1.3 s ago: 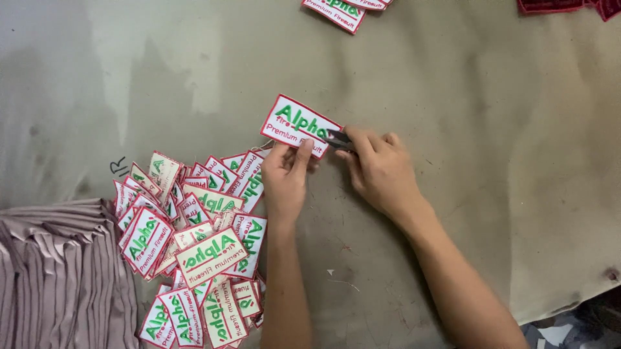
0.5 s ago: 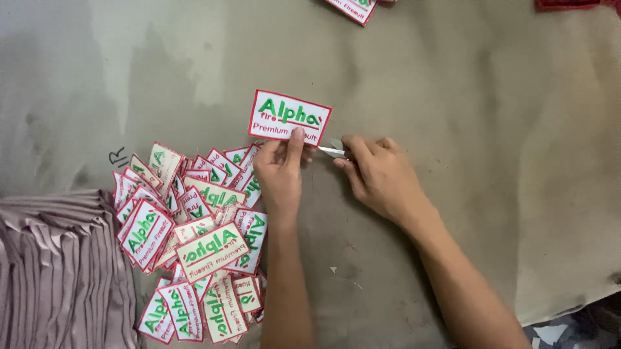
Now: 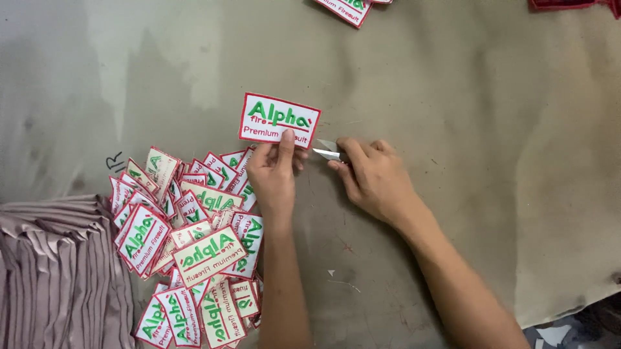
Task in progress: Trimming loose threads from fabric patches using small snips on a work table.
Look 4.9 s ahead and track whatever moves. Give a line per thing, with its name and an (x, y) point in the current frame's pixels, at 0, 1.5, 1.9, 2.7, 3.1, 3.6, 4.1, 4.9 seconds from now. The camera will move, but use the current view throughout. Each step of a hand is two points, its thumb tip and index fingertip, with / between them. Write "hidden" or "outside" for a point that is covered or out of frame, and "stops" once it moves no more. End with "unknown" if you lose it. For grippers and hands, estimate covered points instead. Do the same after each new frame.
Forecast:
white Alpha patch with red border: (279, 121) (283, 120) (290, 122) (295, 123) (297, 122) (297, 123) (295, 123) (290, 126)
small metal thread snips: (338, 153) (332, 156) (340, 149) (349, 144) (346, 142) (343, 142) (341, 144) (338, 146)
left hand: (290, 134)/(298, 141) (291, 135)/(297, 141) (297, 137)/(300, 143) (302, 137)/(305, 145) (303, 140)/(305, 146) (303, 140)/(307, 150) (301, 140)/(303, 145) (294, 138)/(299, 149)
right hand: (335, 161)/(338, 149) (334, 161)/(340, 161) (336, 156)/(344, 147) (343, 151)/(354, 143) (341, 149)/(350, 138) (340, 150)/(348, 137) (339, 150)/(346, 138) (337, 150)/(340, 148)

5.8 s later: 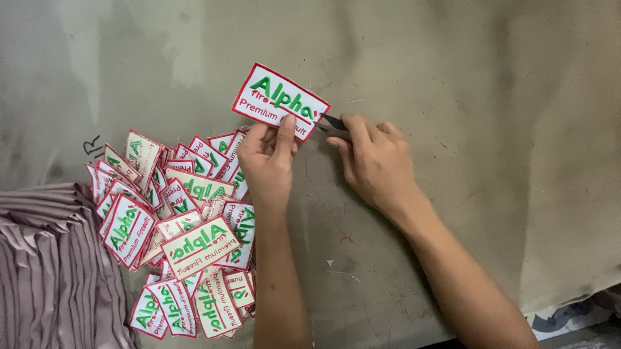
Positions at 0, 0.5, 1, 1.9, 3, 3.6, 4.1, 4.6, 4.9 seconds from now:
white Alpha patch with red border: (280, 103) (280, 104) (286, 108) (285, 131) (287, 125) (282, 120) (276, 120) (307, 135) (303, 134)
small metal thread snips: (339, 127) (340, 126) (341, 123) (336, 134) (339, 132) (336, 132) (336, 129) (374, 138) (409, 119)
left hand: (290, 119)/(292, 123) (289, 120)/(293, 126) (297, 124)/(297, 126) (304, 139)/(290, 129) (306, 137)/(293, 128) (304, 131)/(291, 125) (303, 131)/(289, 128) (327, 147)/(310, 133) (325, 155)/(310, 142)
right hand: (332, 136)/(340, 124) (334, 136)/(343, 121) (334, 133)/(344, 120) (329, 144)/(338, 132) (335, 141)/(343, 129) (333, 139)/(342, 134) (333, 136)/(341, 138) (347, 131)/(354, 126) (390, 108)/(372, 117)

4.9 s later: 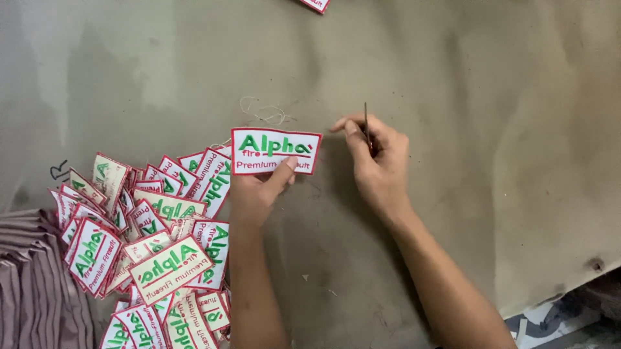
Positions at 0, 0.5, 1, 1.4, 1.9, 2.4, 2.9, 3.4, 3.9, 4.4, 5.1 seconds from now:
white Alpha patch with red border: (276, 151) (263, 153) (261, 134) outside outside stops
white Alpha patch with red border: hidden hidden hidden hidden hidden hidden (247, 93) (335, 129) (333, 135) (364, 117) (335, 130)
small metal thread snips: (368, 133) (351, 144) (312, 138) (409, 5) (232, 134) (220, 147) (314, 113) (369, 151) (398, 130) (436, 126) (405, 133)
left hand: (294, 171)/(280, 158) (282, 167)/(275, 170) (257, 154)/(258, 156) (302, 157)/(305, 141) (301, 155)/(307, 157) (311, 169)/(301, 181) (310, 152)/(297, 113) (309, 143)/(309, 136) (327, 160)/(326, 147) (287, 152)/(292, 152) (288, 146)/(284, 124)
right hand: (349, 124)/(333, 132) (318, 135)/(316, 136) (286, 138)/(287, 144) (369, 4)/(368, 19) (229, 142)/(226, 124) (218, 159)/(216, 144) (288, 115)/(288, 111) (326, 151)/(329, 147) (352, 135)/(359, 124) (383, 118)/(392, 112) (354, 127)/(362, 118)

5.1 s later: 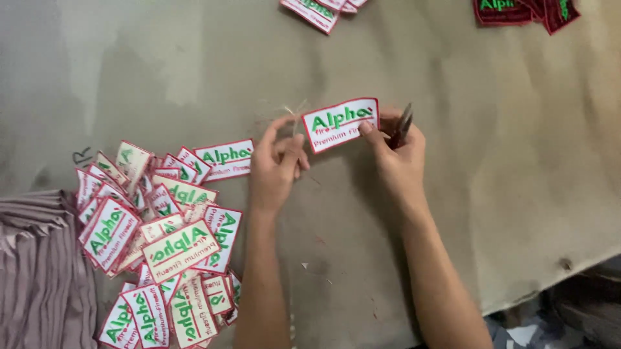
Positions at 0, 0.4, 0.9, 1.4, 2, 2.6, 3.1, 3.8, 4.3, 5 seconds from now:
white Alpha patch with red border: (342, 125) (340, 125) (326, 128) (335, 122) (330, 127) (329, 136) (332, 137) (336, 137) (339, 129) (339, 133)
small metal thread snips: (402, 128) (400, 131) (381, 138) (386, 134) (371, 136) (324, 145) (317, 147) (383, 131) stops
left hand: (300, 136)/(297, 119) (263, 140)/(248, 107) (295, 134)/(305, 142) (300, 132)/(297, 129) (314, 142)/(314, 137) (296, 136)/(302, 136) (299, 141)/(304, 144) (275, 130)/(246, 105) (296, 134)/(299, 132) (302, 137)/(303, 131)
right hand: (359, 121)/(364, 115) (357, 123)/(362, 117) (347, 126)/(350, 123) (355, 122)/(360, 118) (347, 131)/(366, 113) (321, 157)/(329, 136) (318, 156)/(320, 146) (352, 128)/(355, 124) (355, 125)/(361, 122) (352, 127)/(356, 126)

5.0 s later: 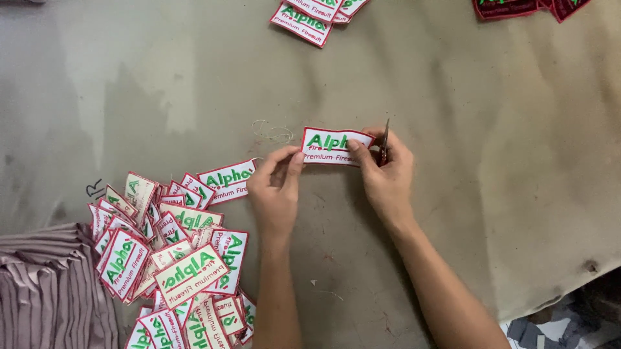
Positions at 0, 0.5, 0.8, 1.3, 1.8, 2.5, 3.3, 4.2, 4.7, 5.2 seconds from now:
white Alpha patch with red border: (338, 147) (331, 147) (332, 150) (332, 154) (328, 145) (331, 149) (340, 153) (325, 145) (311, 145) (315, 142)
small metal thread snips: (384, 144) (375, 149) (375, 151) (378, 155) (353, 148) (317, 163) (315, 161) (338, 150) (324, 160) (329, 158)
left hand: (300, 155)/(301, 148) (282, 149)/(287, 142) (300, 155)/(296, 144) (299, 159)/(304, 161) (299, 157)/(299, 158) (295, 154)/(299, 155) (301, 157)/(304, 157) (299, 157)/(296, 153) (281, 152)/(285, 149) (288, 155)/(295, 150)
right hand: (350, 141)/(355, 138) (348, 145)/(356, 144) (348, 145)/(355, 145) (348, 146)/(355, 146) (336, 155)/(359, 130) (322, 172)/(330, 171) (325, 172)/(326, 171) (334, 161)/(346, 147) (322, 169)/(331, 154) (325, 162)/(334, 155)

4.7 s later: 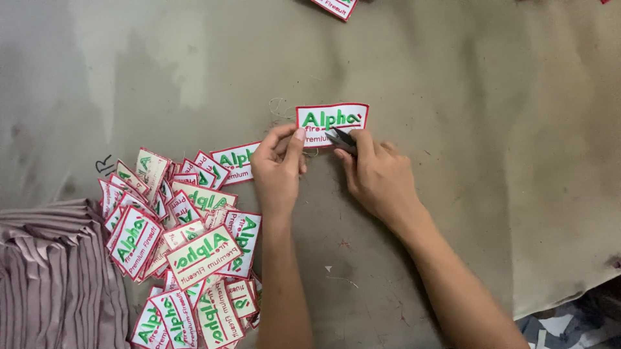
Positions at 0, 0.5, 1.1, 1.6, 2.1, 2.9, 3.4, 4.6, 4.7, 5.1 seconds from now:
white Alpha patch with red border: (332, 125) (337, 122) (332, 109) (332, 106) (330, 107) (332, 108) (317, 114) (321, 118) stops
small metal thread snips: (343, 142) (350, 139) (347, 147) (337, 154) (333, 154) (331, 151) (339, 137) (336, 143) (339, 141) (344, 141)
left hand: (300, 131)/(303, 128) (309, 134)/(314, 130) (306, 132)/(311, 128) (310, 132)/(310, 129) (315, 132)/(312, 129) (317, 133)/(313, 131) (293, 129)/(292, 118) (317, 135)/(302, 120) (317, 136)/(303, 121) (312, 134)/(302, 122)
right hand: (341, 151)/(351, 136) (346, 144)/(355, 136) (346, 152)/(354, 146) (339, 160)/(346, 154) (336, 161)/(343, 158) (338, 157)/(344, 160) (336, 148)/(346, 135) (338, 151)/(339, 148) (341, 149)/(345, 149) (340, 147)/(346, 143)

